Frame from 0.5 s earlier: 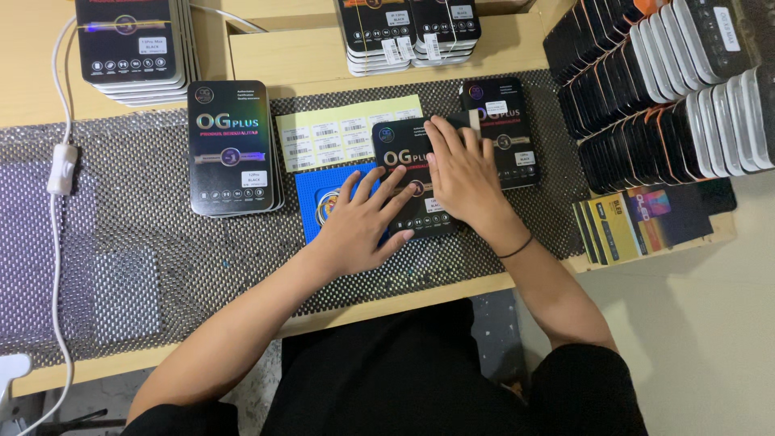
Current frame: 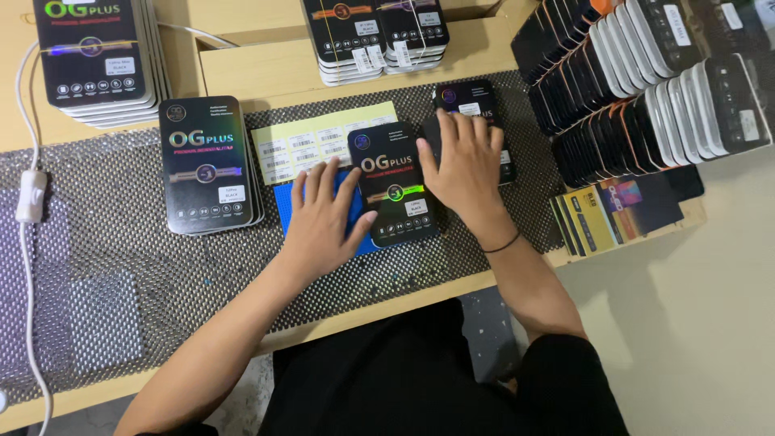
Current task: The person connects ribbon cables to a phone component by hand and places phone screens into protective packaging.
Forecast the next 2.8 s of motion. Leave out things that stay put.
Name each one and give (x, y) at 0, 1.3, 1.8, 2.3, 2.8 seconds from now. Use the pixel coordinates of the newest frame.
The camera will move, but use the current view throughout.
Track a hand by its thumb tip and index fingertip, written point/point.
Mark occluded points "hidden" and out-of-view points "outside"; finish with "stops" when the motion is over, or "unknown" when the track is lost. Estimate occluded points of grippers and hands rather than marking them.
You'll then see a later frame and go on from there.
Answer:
black OG Plus screen protector package: (394, 184) (327, 164) (360, 171) (448, 131) (402, 165)
black scraper with white edge: (440, 133) (398, 140) (396, 142) (394, 145) hidden
left hand: (374, 215)/(357, 171) (319, 184)/(302, 156) (354, 192)/(334, 154) (362, 204)/(362, 169) (359, 194)/(358, 164)
right hand: (419, 144)/(440, 112) (410, 141)/(405, 127) (395, 155)/(385, 124) (478, 113)/(475, 88) (436, 140)/(422, 115)

